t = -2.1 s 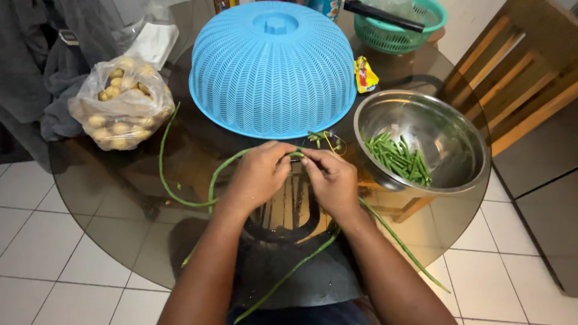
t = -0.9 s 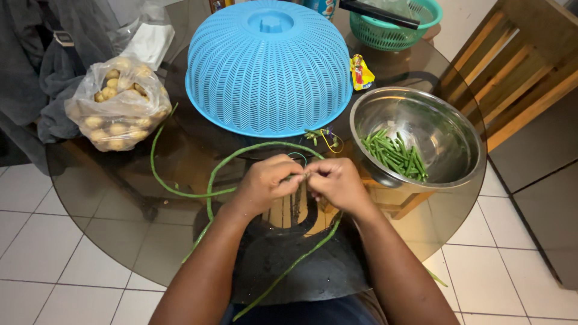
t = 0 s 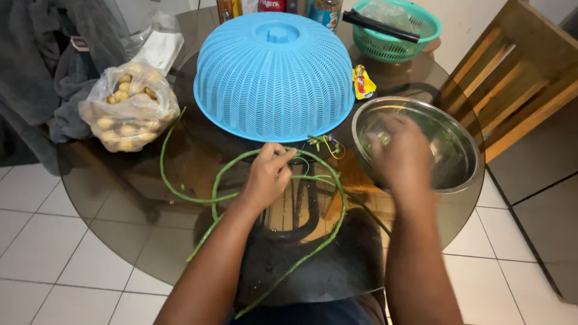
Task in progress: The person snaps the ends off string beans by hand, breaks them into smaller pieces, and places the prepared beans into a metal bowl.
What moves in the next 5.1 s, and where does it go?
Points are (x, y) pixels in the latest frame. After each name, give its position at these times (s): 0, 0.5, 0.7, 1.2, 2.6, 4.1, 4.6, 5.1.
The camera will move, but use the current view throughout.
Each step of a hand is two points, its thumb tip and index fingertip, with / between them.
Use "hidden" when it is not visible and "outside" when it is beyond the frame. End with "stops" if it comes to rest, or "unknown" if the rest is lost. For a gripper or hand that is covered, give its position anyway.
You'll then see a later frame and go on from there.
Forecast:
long green string bean: (188, 198) (189, 194) (189, 192) (194, 192) (196, 190) (199, 188) (205, 186) (216, 182)
left hand: (287, 166)/(294, 149) (291, 165)/(291, 154) (291, 166)/(292, 155) (291, 167)/(293, 157) (293, 172)/(293, 164) (292, 162)/(293, 150) (294, 171)/(293, 142) (289, 173)/(294, 162)
right hand: (371, 141)/(381, 118) (298, 161)/(297, 152) (300, 164)/(298, 156) (307, 163)/(312, 136) (301, 171)/(300, 159) (357, 135)/(360, 128) (301, 166)/(301, 155) (313, 163)/(309, 157)

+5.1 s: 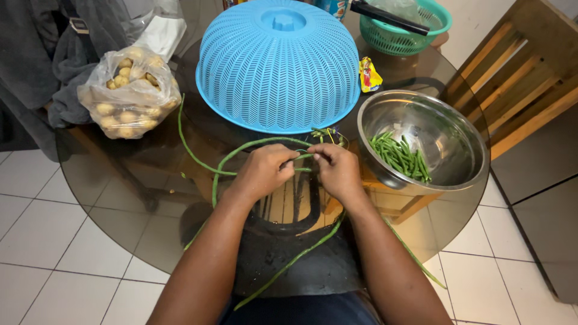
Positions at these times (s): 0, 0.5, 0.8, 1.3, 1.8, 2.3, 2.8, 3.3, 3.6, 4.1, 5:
long green string bean: (217, 172) (219, 169) (219, 169) (219, 168) (220, 164) (222, 161) (231, 151) (232, 148) (231, 148) (239, 154) (240, 154)
left hand: (291, 164)/(296, 153) (295, 162)/(294, 155) (291, 164)/(295, 154) (294, 164)/(298, 155) (295, 165)/(296, 158) (298, 168)/(295, 163) (305, 168)/(304, 157) (302, 162)/(307, 149) (295, 162)/(296, 153) (287, 161)/(289, 154) (297, 168)/(296, 161)
right hand: (315, 155)/(311, 149) (308, 161)/(310, 146) (311, 163)/(316, 134) (308, 162)/(314, 133) (302, 166)/(304, 153) (305, 168)/(303, 158) (310, 156)/(309, 153) (345, 131)/(346, 122) (314, 152)/(313, 151) (325, 152)/(318, 152) (300, 167)/(300, 162)

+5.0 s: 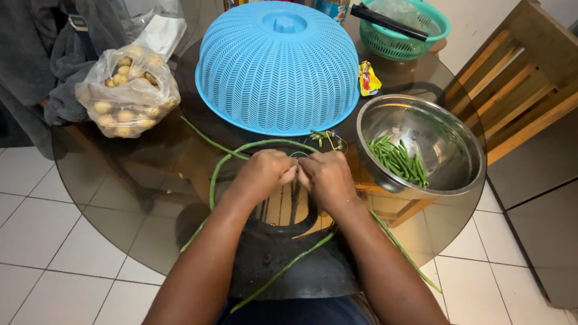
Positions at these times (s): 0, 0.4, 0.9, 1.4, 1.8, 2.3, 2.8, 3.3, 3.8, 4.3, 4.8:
long green string bean: (239, 155) (242, 143) (235, 155) (234, 155) (236, 157) (236, 157) (238, 158) (241, 157) (246, 149) (243, 165) (295, 155)
left hand: (296, 170)/(295, 163) (304, 168)/(308, 158) (294, 163)/(307, 141) (292, 161)/(292, 152) (285, 158)/(289, 150) (285, 160)/(290, 151) (295, 166)/(295, 156) (298, 169)/(296, 164) (307, 167)/(309, 159) (299, 165)/(310, 150) (291, 159)/(291, 151)
right hand: (299, 169)/(299, 164) (310, 157)/(308, 155) (391, 120)/(400, 104) (317, 153)/(311, 151) (321, 155)/(316, 146) (316, 157)/(315, 147) (303, 166)/(303, 158) (303, 168)/(303, 162) (313, 162)/(314, 159) (349, 132)/(352, 118) (321, 154)/(313, 154)

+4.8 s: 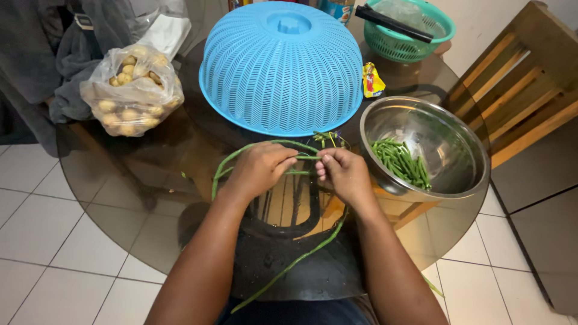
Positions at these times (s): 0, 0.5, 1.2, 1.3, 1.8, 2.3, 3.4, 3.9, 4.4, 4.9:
long green string bean: (298, 157) (296, 158) (298, 160) (300, 163) (277, 164) (304, 161) (298, 156) (299, 156) (300, 155) (303, 162)
left hand: (294, 161)/(294, 153) (289, 161)/(294, 150) (292, 165)/(293, 157) (293, 167)/(296, 160) (304, 174)/(308, 160) (302, 166)/(308, 154) (289, 158)/(291, 150) (288, 159)/(290, 150) (288, 158)/(291, 149) (297, 166)/(299, 155)
right hand: (323, 156)/(316, 156) (316, 166)/(315, 150) (310, 167)/(310, 158) (309, 168)/(308, 153) (310, 166)/(308, 161) (386, 128)/(392, 111) (317, 161)/(314, 153) (315, 162)/(314, 151) (315, 162)/(314, 152) (309, 170)/(308, 156)

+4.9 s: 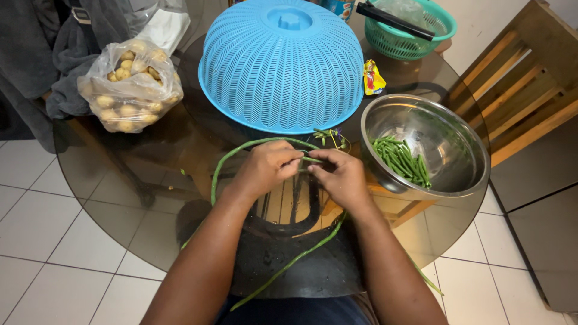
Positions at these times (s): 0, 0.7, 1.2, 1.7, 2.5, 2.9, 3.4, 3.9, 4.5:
long green string bean: (305, 159) (305, 162) (313, 159) (304, 158) (305, 160) (309, 163) (334, 135) hidden hidden
long looped green string bean: (315, 148) (315, 148) (315, 148) (315, 148) (315, 148) (315, 148) (315, 148) (324, 149) (306, 118)
left hand: (299, 163)/(301, 152) (300, 166)/(300, 161) (312, 164)/(312, 155) (301, 162)/(312, 135) (302, 163)/(302, 154) (308, 172)/(307, 161) (328, 139)/(333, 135) (242, 147)/(246, 137) (237, 85)/(239, 79)
right hand: (311, 167)/(310, 154) (307, 169)/(304, 157) (323, 155)/(323, 149) (322, 154)/(326, 142) (308, 161)/(308, 153) (312, 165)/(311, 159) (404, 131)/(406, 113) (328, 175)/(339, 166) (300, 171)/(301, 158)

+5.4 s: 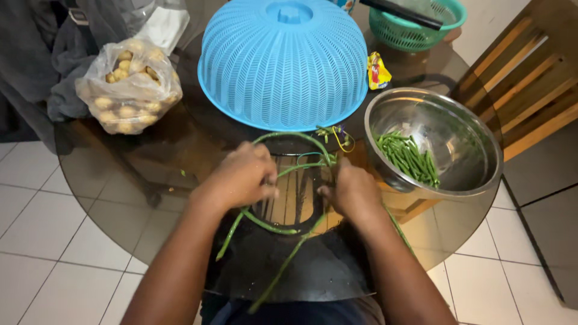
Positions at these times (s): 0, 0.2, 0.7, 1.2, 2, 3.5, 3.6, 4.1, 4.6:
long looped green string bean: (318, 144) (320, 147) (280, 126) (292, 136) (282, 133) stops
long green string bean: (316, 165) (318, 167) (376, 203) stops
left hand: (270, 194)/(269, 176) (264, 238)/(271, 219) (288, 199)/(292, 189) (294, 190)/(303, 178) (299, 178)/(300, 169) (307, 179)/(308, 171) (302, 175)/(303, 165) (296, 172)/(302, 160) (299, 173)/(295, 161)
right hand: (322, 191)/(340, 171) (330, 172)/(343, 155) (299, 140)/(285, 128) (315, 177)/(313, 169) (310, 174)/(309, 166) (322, 150)/(325, 146) (331, 147)/(332, 140) (309, 167)/(306, 156) (310, 170)/(312, 161)

